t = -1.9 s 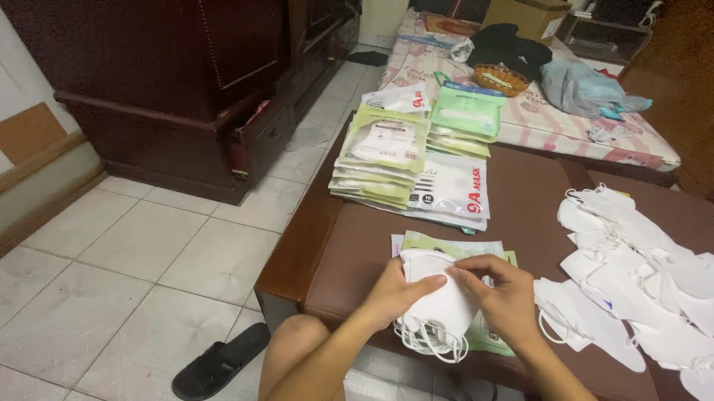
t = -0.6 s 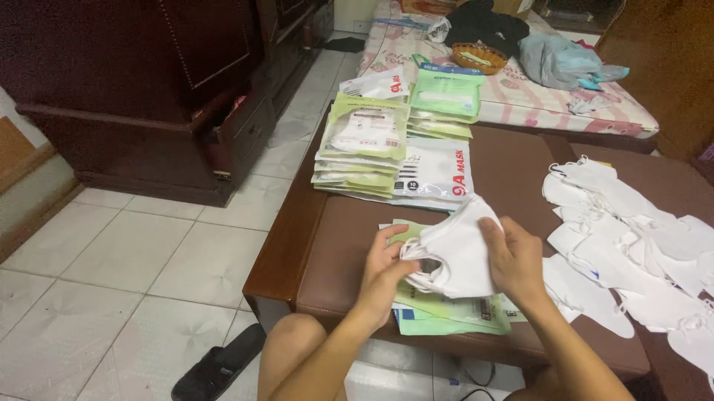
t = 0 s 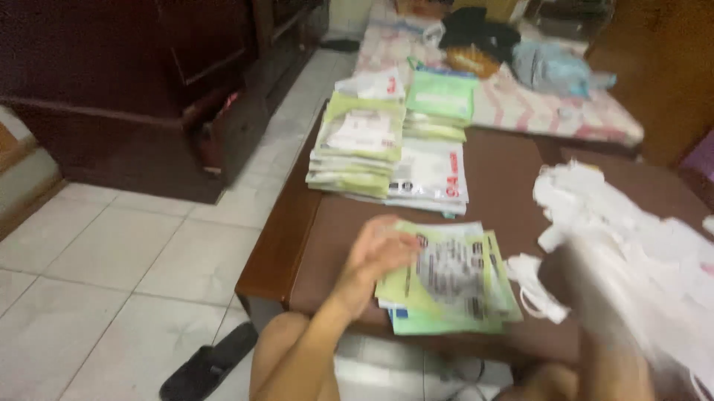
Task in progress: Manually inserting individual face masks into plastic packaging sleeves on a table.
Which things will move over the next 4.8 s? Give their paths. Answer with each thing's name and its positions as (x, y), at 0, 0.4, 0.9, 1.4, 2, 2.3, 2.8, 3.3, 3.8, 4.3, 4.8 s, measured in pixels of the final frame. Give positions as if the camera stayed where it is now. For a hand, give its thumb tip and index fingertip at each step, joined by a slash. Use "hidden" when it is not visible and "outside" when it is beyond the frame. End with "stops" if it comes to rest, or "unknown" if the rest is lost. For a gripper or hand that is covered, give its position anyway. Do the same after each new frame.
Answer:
stack of white face masks: (608, 292) (475, 271) (445, 274) (447, 279) (441, 239) (438, 226) (435, 262) (423, 261) (409, 266) (404, 272) (408, 274)
left hand: (401, 256)/(398, 228) (409, 255)/(403, 220) (429, 264)/(426, 247) (437, 270)/(433, 255) (426, 196)/(420, 216) (427, 192)/(442, 199) (424, 193)/(432, 234) (418, 191)/(425, 231) (409, 199)/(416, 239) (405, 206)/(415, 247) (404, 206)/(414, 246)
right hand: (522, 232)/(524, 221) (471, 253)/(493, 258) (479, 277)/(472, 257) (462, 286)/(459, 276) (439, 255)/(437, 242) (437, 253)/(435, 236) (443, 271)/(438, 253) (454, 271)/(435, 263) (416, 288)/(419, 271) (434, 292)/(415, 285) (409, 296)/(417, 283)

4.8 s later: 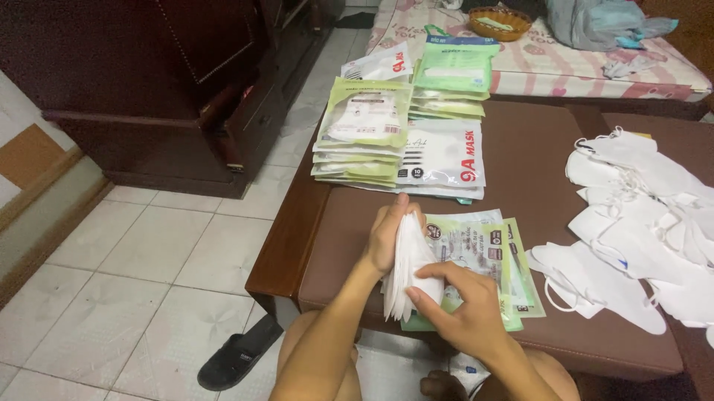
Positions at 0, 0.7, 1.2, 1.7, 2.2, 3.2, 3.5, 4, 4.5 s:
right hand: (411, 291)/(419, 277) (436, 286)/(419, 277) (405, 295)/(414, 281) (411, 296)/(410, 283) (415, 295)/(418, 297) (422, 293)/(413, 284) (412, 295)/(413, 284) stops

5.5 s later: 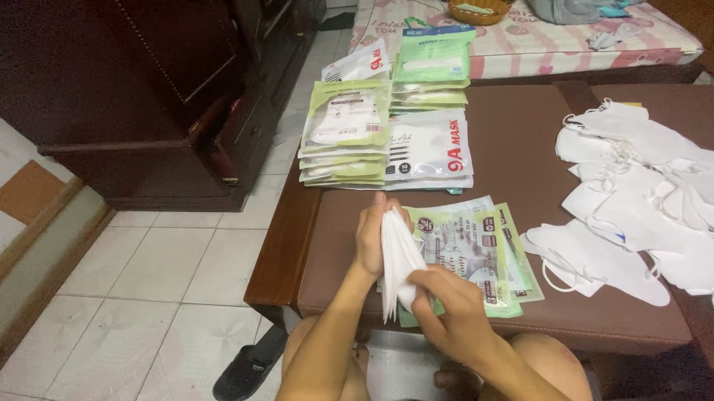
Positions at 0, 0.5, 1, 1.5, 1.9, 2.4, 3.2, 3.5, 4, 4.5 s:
stack of white face masks: (399, 263) (403, 262) (400, 262) (402, 261) (400, 258) (403, 259) (405, 260) (404, 261) (407, 258) (411, 246)
right hand: (422, 288)/(412, 283) (412, 289)/(410, 286) (422, 290)/(408, 279) (404, 288)/(404, 286) (418, 288)/(410, 279) (405, 290)/(403, 281) (398, 296)/(400, 284) (403, 293)/(400, 286) (416, 288)/(418, 287) (423, 267)/(427, 258)

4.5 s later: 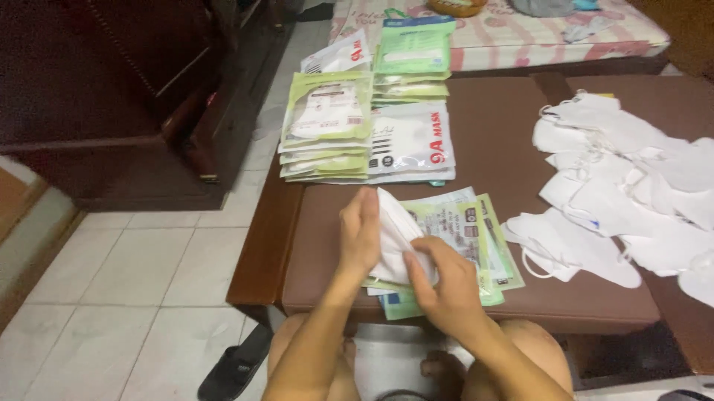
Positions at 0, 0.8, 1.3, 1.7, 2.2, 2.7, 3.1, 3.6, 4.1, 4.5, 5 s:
stack of white face masks: (397, 237) (421, 219) (425, 200) (440, 192) (532, 160) (584, 163) (637, 200) (432, 277) (435, 281) (467, 287) (459, 242)
light green plastic mask pouch: (427, 244) (427, 244) (427, 244) (427, 244) (434, 248) (436, 190) (457, 248) (412, 271) (442, 268) (437, 250) (433, 274)
left hand: (372, 196)/(379, 211) (426, 232)/(410, 208) (409, 202)/(404, 187) (412, 207)/(403, 184) (371, 249)/(393, 232) (368, 203)/(367, 193) (380, 215)/(371, 187) (398, 228)/(412, 198) (393, 243)/(408, 242) (378, 236)/(406, 226) (388, 259)/(404, 256)
right hand: (409, 258)/(413, 248) (419, 233)/(419, 220) (415, 210)/(421, 193) (424, 197)/(435, 191) (514, 166)/(530, 161) (553, 173)/(570, 165) (619, 224)/(598, 191) (482, 283)/(445, 268) (476, 276)/(441, 261) (487, 290)/(469, 271) (508, 242)/(493, 226)

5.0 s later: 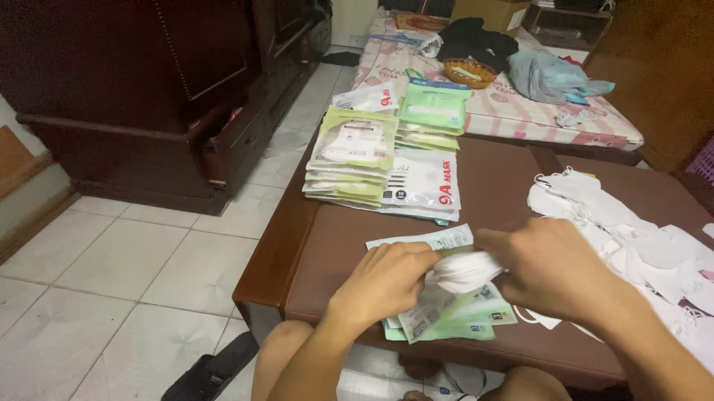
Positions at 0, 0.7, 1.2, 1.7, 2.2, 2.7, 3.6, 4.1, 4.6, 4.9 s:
stack of white face masks: (469, 271) (468, 276) (449, 280) (450, 277) (445, 287) (430, 300) (418, 303) (418, 295) (425, 311) (428, 304)
light green plastic mask pouch: (444, 295) (422, 298) (424, 318) (420, 295) (428, 294) (436, 295) (426, 289) (426, 279) (431, 297) (431, 290)
left hand: (404, 276)/(419, 276) (398, 281)/(426, 277) (420, 262)/(442, 244) (429, 270)/(428, 240) (420, 241)/(428, 256) (427, 236)/(442, 249) (428, 231)/(444, 239) (427, 275)/(427, 258) (446, 261)/(437, 262) (443, 239)/(431, 261)
right hand: (512, 276)/(500, 260) (516, 280)/(504, 272) (488, 281)/(479, 278) (468, 281)/(463, 266) (465, 271)/(459, 260) (452, 259)/(442, 271) (441, 269)/(452, 296) (449, 250)/(443, 247) (447, 270)/(461, 297) (446, 267)/(440, 262)

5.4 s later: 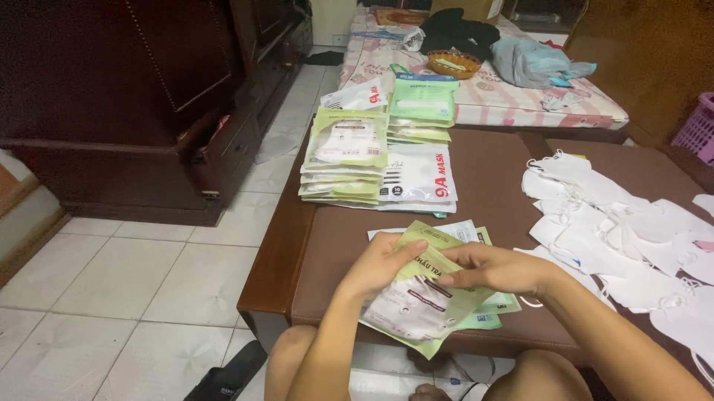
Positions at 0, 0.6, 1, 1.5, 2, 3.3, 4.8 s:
stack of white face masks: (415, 304) (417, 275) (427, 272) (441, 279) (439, 276) (437, 280) (418, 165)
light green plastic mask pouch: (422, 290) (421, 261) (429, 261) (441, 268) (440, 265) (440, 267) (419, 161)
left hand: (434, 239)/(422, 261) (408, 215)/(396, 235) (406, 233)/(401, 239) (430, 239)/(421, 239) (440, 240)/(418, 224) (389, 224)/(399, 236) (341, 306)/(333, 275)
right hand: (437, 276)/(427, 281) (455, 237)/(447, 230) (463, 234)/(454, 234) (456, 241)/(458, 240) (446, 240)/(452, 228) (481, 227)/(467, 233) (434, 175)/(462, 167)

